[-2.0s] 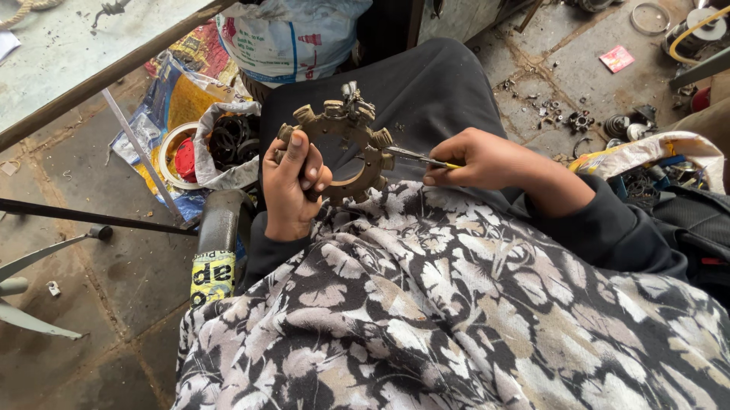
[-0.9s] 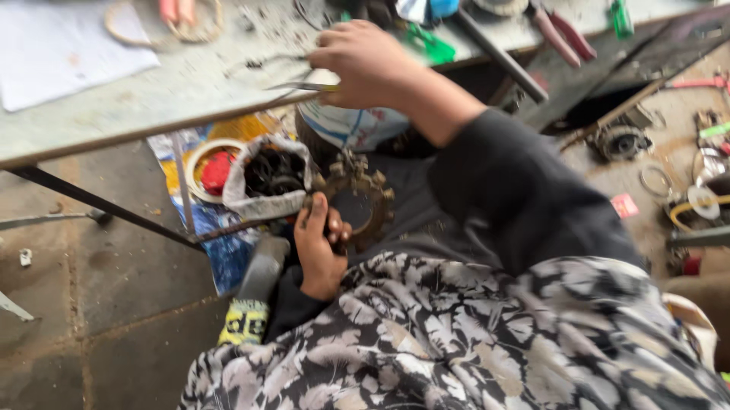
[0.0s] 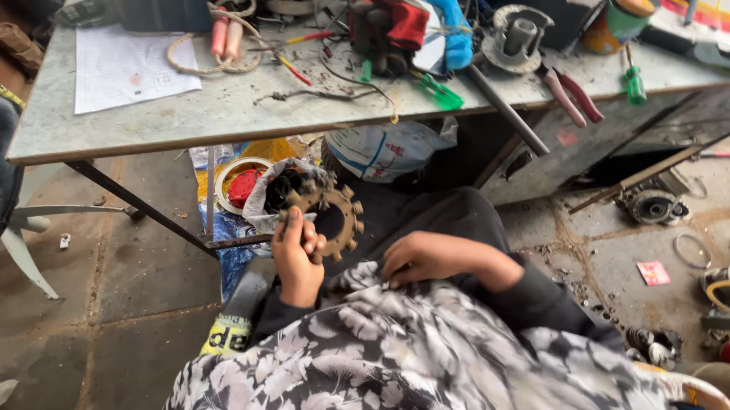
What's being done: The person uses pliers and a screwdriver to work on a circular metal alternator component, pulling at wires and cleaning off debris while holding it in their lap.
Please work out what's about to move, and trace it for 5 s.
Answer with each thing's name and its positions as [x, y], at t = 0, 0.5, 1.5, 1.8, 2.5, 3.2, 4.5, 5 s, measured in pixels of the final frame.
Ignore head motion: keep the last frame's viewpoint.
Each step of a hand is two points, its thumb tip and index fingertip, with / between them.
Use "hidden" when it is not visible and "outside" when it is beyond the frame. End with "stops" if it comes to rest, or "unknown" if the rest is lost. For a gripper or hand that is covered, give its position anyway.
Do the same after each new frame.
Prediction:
circular metal alternator stator: [324, 220] [340, 207] [341, 268] [338, 261] [336, 249] [334, 246] [350, 330] [354, 332]
green-handled screwdriver with yellow collar: hidden hidden hidden hidden hidden [412, 96] [441, 355] [437, 351]
left hand: [292, 211]/[297, 219] [299, 198]/[304, 203] [324, 244]/[321, 261] [313, 237]/[311, 253] [312, 225]/[313, 239] [311, 223]/[310, 240] [312, 286]/[325, 306] [317, 290]/[314, 316]
right hand: [405, 278]/[397, 272] [412, 286]/[403, 277] [439, 245]/[441, 229] [431, 239]/[433, 235] [389, 67]/[394, 62] [441, 101]/[431, 95] [459, 373]/[432, 339] [446, 367]/[424, 345]

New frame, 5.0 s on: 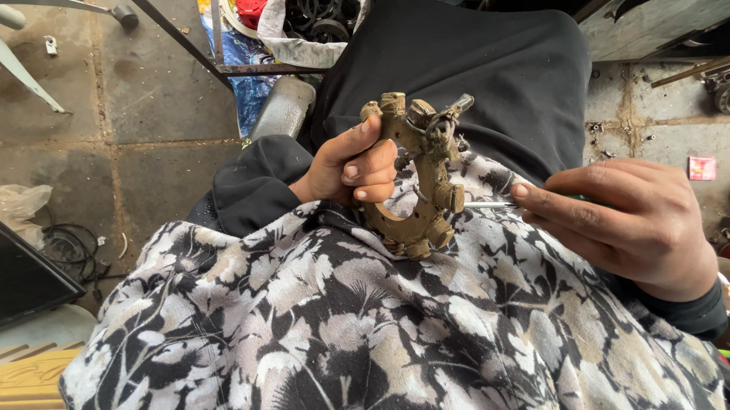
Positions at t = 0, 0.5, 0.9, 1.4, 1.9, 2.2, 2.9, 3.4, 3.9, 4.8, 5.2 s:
circular metal alternator stator: [413, 174] [414, 167] [415, 166] [416, 168] [405, 137] [400, 131] [399, 131] [401, 144] [401, 139] [414, 153] [422, 141]
green-handled screwdriver with yellow collar: [527, 204] [529, 200] [529, 196] [509, 186] [562, 158] [530, 145] [523, 156] [509, 160] [536, 163] [539, 162] [568, 176]
left hand: [370, 118]/[366, 149] [372, 111]/[371, 144] [382, 109]/[377, 138] [387, 111]/[379, 137] [369, 97]/[360, 123] [364, 94]/[356, 123] [365, 95]/[355, 124] [371, 104]/[362, 131] [348, 95]/[348, 129] [368, 102]/[365, 136] [374, 93]/[362, 135]
right hand: [529, 224]/[515, 193] [528, 217]/[520, 189] [545, 224]/[523, 188] [531, 207]/[504, 180] [558, 184]/[552, 147] [534, 168]/[528, 136] [523, 177]/[518, 148] [515, 183]/[505, 147] [535, 184]/[535, 140] [539, 183]/[529, 141] [564, 195]/[561, 152]

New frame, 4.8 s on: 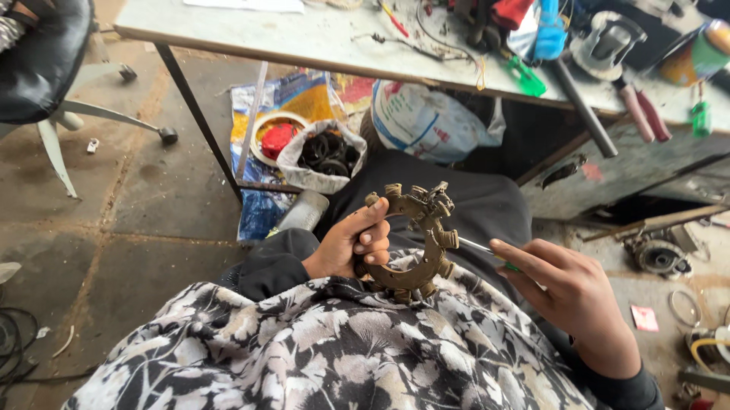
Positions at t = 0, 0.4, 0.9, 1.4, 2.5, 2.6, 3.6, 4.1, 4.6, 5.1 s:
circular metal alternator stator: [408, 241] [415, 233] [424, 226] [422, 221] [410, 237] [411, 238] [408, 254] [397, 233] [376, 196] [370, 200]
green-handled screwdriver with yellow collar: [502, 259] [507, 283] [487, 289] [478, 279] [494, 252] [492, 252] [485, 268] [477, 249] [450, 189] [451, 39]
left hand: [378, 199]/[372, 223] [384, 193]/[370, 222] [392, 186]/[384, 208] [387, 182]/[398, 200] [379, 194]/[362, 222] [379, 195]/[362, 223] [392, 207]/[391, 229] [373, 196]/[392, 212] [336, 173]/[349, 184] [332, 173]/[332, 189]
right hand: [503, 276]/[494, 241] [521, 284]/[516, 250] [524, 283]/[521, 252] [521, 274]/[515, 244] [511, 288]/[497, 257] [509, 289]/[496, 259] [508, 309]/[490, 276] [486, 279]/[473, 252] [442, 223]/[441, 205] [457, 57]/[457, 48]

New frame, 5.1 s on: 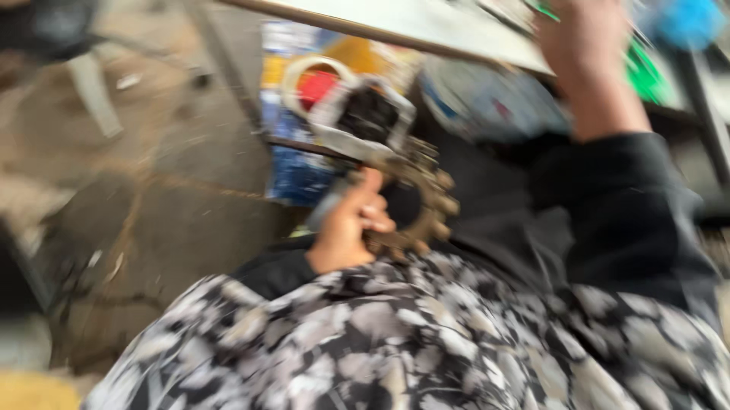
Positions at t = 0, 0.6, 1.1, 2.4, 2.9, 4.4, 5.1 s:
circular metal alternator stator: [406, 207] [391, 189] [378, 191] [431, 240] [416, 236] [378, 253] [380, 247]
pliers with red and yellow handles: outside outside outside [506, 331] [497, 326] [454, 337] [459, 339]
green-handled screwdriver with yellow collar: [545, 13] [517, 9] [517, 9] [517, 9] [517, 9] hidden hidden
left hand: [367, 171]/[364, 188] [354, 165]/[355, 187] [345, 163]/[343, 185] [339, 247]/[366, 268] [329, 252]/[351, 270] [313, 250]/[342, 213] [313, 228]/[340, 205]
right hand: [545, 27]/[547, 15] outside outside outside/[498, 356] [565, 405]/[466, 363] [494, 395]/[434, 378] [498, 397]/[440, 383]

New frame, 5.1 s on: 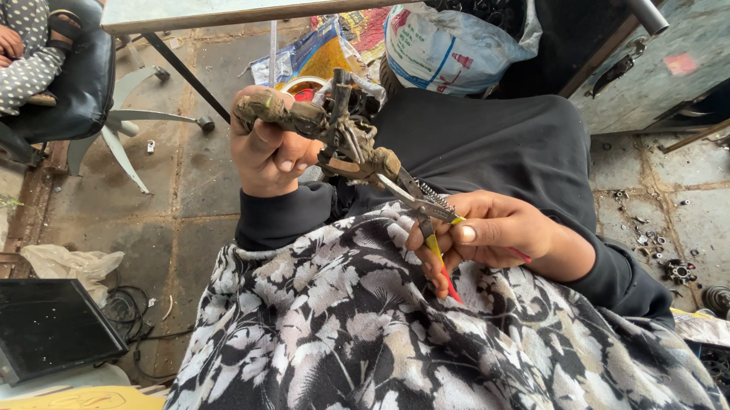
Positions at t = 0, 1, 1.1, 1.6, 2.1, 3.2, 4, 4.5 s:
circular metal alternator stator: [323, 137] [311, 138] [308, 138] [314, 137] [324, 114] [344, 102] [311, 100] [298, 102]
pliers with red and yellow handles: [431, 214] [426, 220] [423, 222] [422, 221] [426, 185] [456, 159] [433, 167] [421, 181]
left hand: [257, 130]/[275, 106] [249, 132]/[273, 115] [246, 132]/[267, 113] [264, 120]/[271, 99] [280, 93]/[289, 91] [294, 85]/[305, 112] [244, 120]/[278, 157] [234, 118]/[273, 146]
right hand: [462, 228]/[414, 241] [456, 234]/[420, 253] [454, 233]/[422, 256] [443, 224]/[417, 250] [439, 204]/[418, 214] [455, 180]/[458, 136] [433, 188]/[426, 150] [426, 195]/[417, 156]

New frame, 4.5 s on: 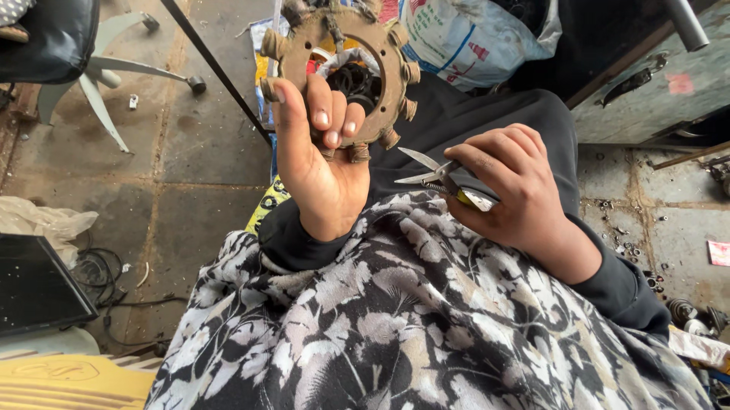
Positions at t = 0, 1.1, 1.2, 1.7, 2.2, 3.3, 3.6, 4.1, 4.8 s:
circular metal alternator stator: [342, 80] [367, 103] [370, 102] [371, 107] [378, 98] [401, 118] [406, 121] [404, 119] [383, 140]
pliers with red and yellow handles: [449, 178] [469, 162] [470, 161] [467, 187] [502, 142] [508, 147] [504, 142] [495, 138] [485, 175]
left hand: [272, 88]/[308, 124] [274, 149]/[326, 120] [285, 173]/[304, 113] [268, 116]/[317, 117] [284, 82]/[323, 134] [335, 158]/[359, 115] [354, 168]/[369, 133] [363, 147]/[371, 114] [316, 85]/[344, 113]
right hand: [451, 192]/[450, 152] [466, 177]/[465, 146] [465, 178]/[464, 146] [462, 205]/[450, 182] [490, 167]/[493, 130] [509, 166]/[517, 122] [501, 159]/[511, 120] [488, 155]/[504, 127] [468, 184]/[478, 163]

